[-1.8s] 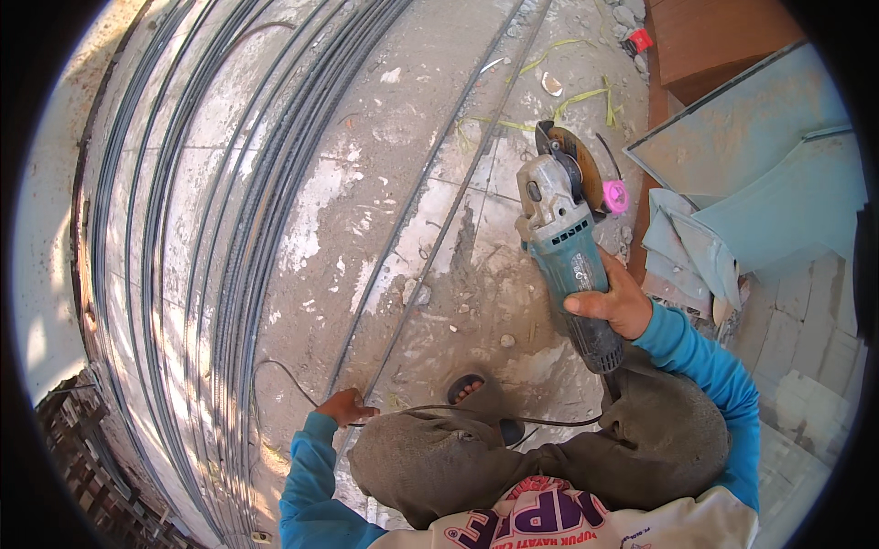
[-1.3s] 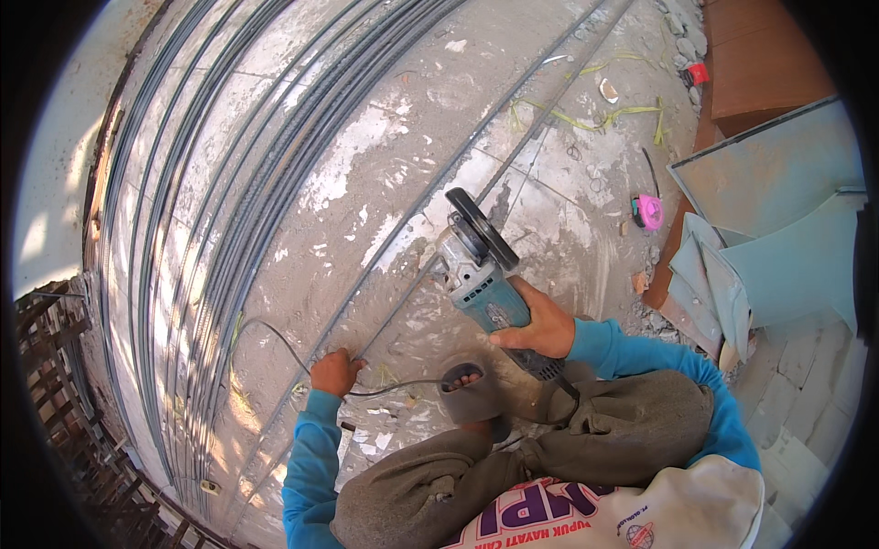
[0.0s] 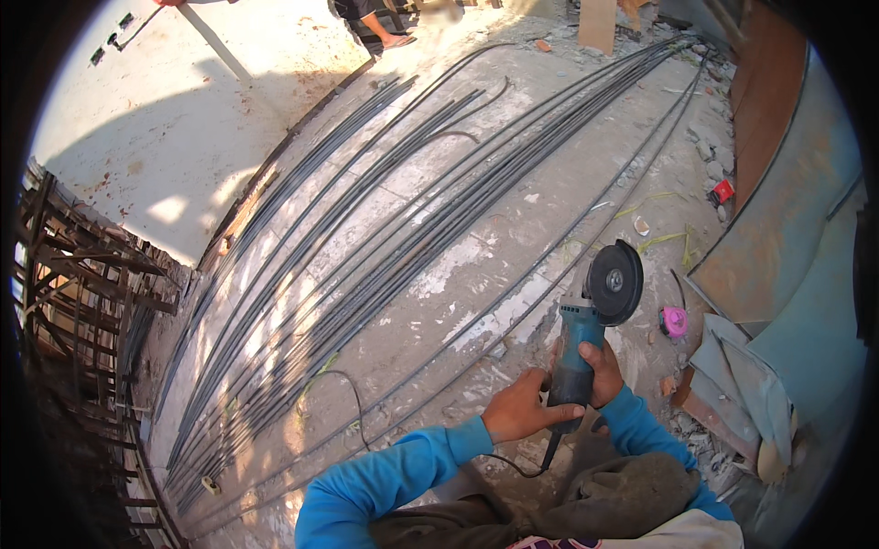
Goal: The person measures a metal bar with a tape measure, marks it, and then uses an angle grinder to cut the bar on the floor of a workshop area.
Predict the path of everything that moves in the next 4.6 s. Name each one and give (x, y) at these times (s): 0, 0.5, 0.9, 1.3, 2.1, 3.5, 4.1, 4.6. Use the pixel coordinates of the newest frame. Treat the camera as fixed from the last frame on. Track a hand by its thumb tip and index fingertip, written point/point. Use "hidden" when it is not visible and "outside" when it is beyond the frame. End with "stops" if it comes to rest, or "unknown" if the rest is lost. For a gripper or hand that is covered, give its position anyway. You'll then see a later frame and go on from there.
teal angle grinder: (581, 340) (575, 351) (585, 367) (572, 369) (565, 363) (599, 350) (567, 333) (553, 339)
left hand: (568, 407)/(541, 370) (323, 447)/(82, 401) (332, 409)/(167, 404) (297, 400)/(184, 399) (577, 431)/(556, 396) (599, 419)/(583, 383) (529, 407)/(519, 382) (428, 414)/(415, 403)
right hand: (586, 343)/(564, 334) (577, 360)/(571, 347) (581, 383)/(574, 369) (573, 375)/(569, 364) (562, 375)/(564, 351) (622, 341)/(585, 348) (561, 356)/(576, 339) (556, 363)/(571, 336)

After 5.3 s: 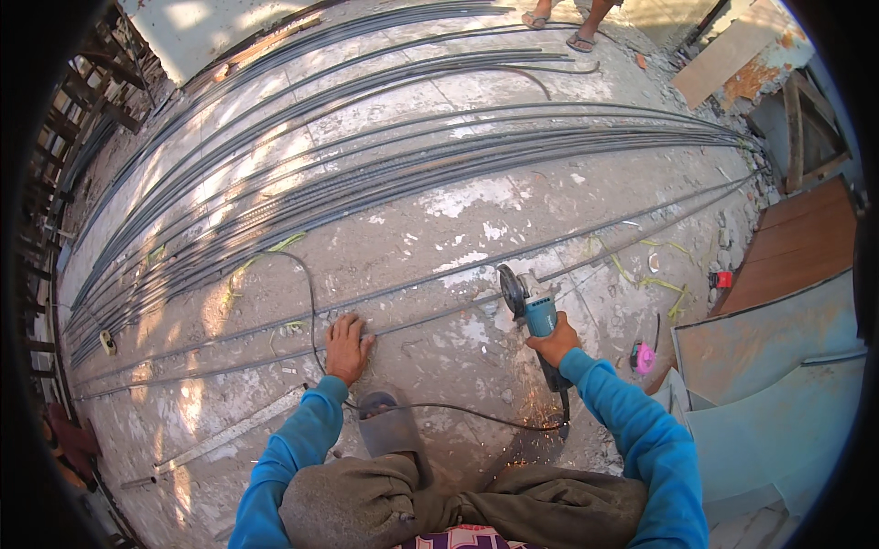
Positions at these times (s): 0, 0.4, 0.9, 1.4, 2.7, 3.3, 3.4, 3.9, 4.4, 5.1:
teal angle grinder: (540, 316) (539, 317) (538, 314) (539, 315) (581, 312) (552, 311) stops
long steel rebar: (405, 325) (407, 325) (401, 326) (403, 327) (406, 327) (383, 331) (383, 331) (397, 329) stops
left hand: (373, 338)/(363, 322) (372, 340)/(363, 334) (372, 339)/(361, 337) (373, 339)/(360, 338) (378, 342)/(367, 341) (339, 322)/(329, 311) (359, 315)/(346, 304) (397, 334)/(390, 333) stops
right hand: (532, 341)/(556, 319) (531, 343)/(555, 320) (530, 340)/(555, 314) (534, 341)/(556, 316) (575, 337)/(597, 313) (551, 338)/(571, 312) (551, 339)/(571, 316) (546, 340)/(566, 321) (544, 337)/(567, 317) (546, 335)/(569, 313)

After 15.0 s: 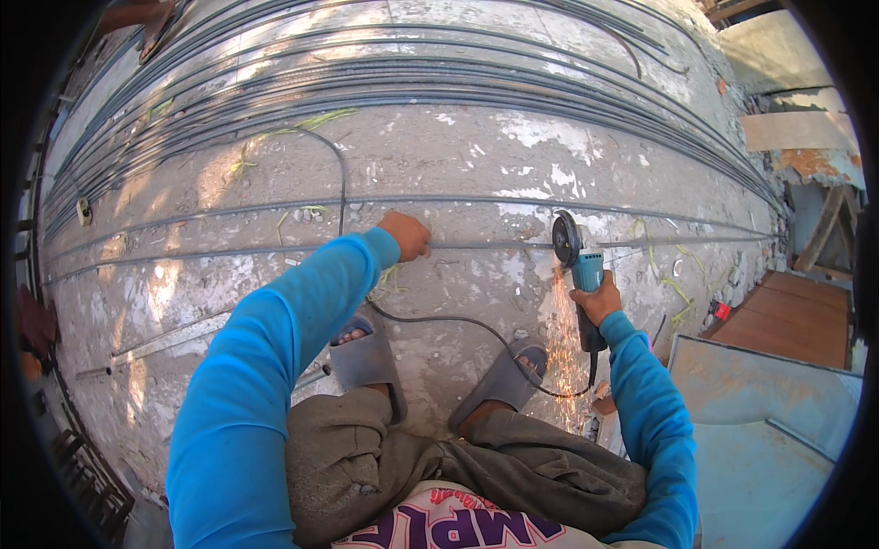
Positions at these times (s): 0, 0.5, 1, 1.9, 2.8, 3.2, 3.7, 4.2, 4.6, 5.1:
teal angle grinder: (585, 272) (618, 274) (598, 290) (582, 290) (578, 289) (579, 287) (579, 288) (599, 298) (607, 302) (628, 281)
long steel rebar: (435, 246) (442, 258) (472, 259) (456, 259) (450, 260) (451, 259) (444, 259) (450, 251) (433, 249) (545, 262)
left hand: (427, 255)/(417, 246) (429, 264)/(419, 257) (423, 254)/(409, 252) (422, 259)/(412, 252) (422, 260)/(410, 252) (422, 260)/(412, 252) (421, 260)/(412, 253) (429, 254)/(418, 248) (441, 248)/(429, 244) (392, 241)/(390, 228)
right hand: (574, 293)/(598, 280) (605, 290)/(625, 280) (586, 312)/(609, 299) (572, 318)/(596, 301) (567, 318)/(594, 303) (568, 315)/(595, 300) (567, 314)/(593, 300) (586, 319)/(608, 306) (597, 315)/(611, 301) (613, 298)/(631, 293)

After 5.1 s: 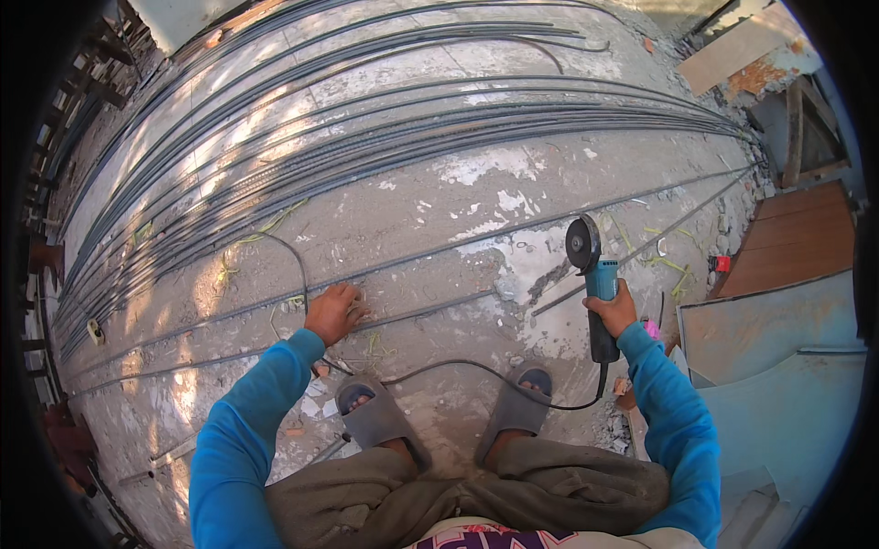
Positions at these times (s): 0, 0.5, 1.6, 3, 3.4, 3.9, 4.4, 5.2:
teal angle grinder: (599, 279) (612, 290) (618, 277) (617, 274) (609, 278) (595, 231) (592, 226) (613, 278)
long steel rebar: (412, 257) (450, 246) (462, 291) (468, 292) (480, 288) (492, 273) (487, 273) (468, 304)
left hand: (365, 314)/(360, 302) (460, 271)/(457, 249) (469, 293)/(455, 295) (477, 294)/(465, 293) (472, 295)/(469, 293) (475, 291)/(481, 286) (470, 293)/(467, 282) (472, 309)/(461, 306)
right hand: (589, 301)/(608, 289) (600, 307)/(616, 300) (609, 296)/(629, 283) (612, 294)/(632, 273) (607, 294)/(619, 270) (604, 263)/(612, 242) (597, 264)/(605, 245) (607, 296)/(626, 279)

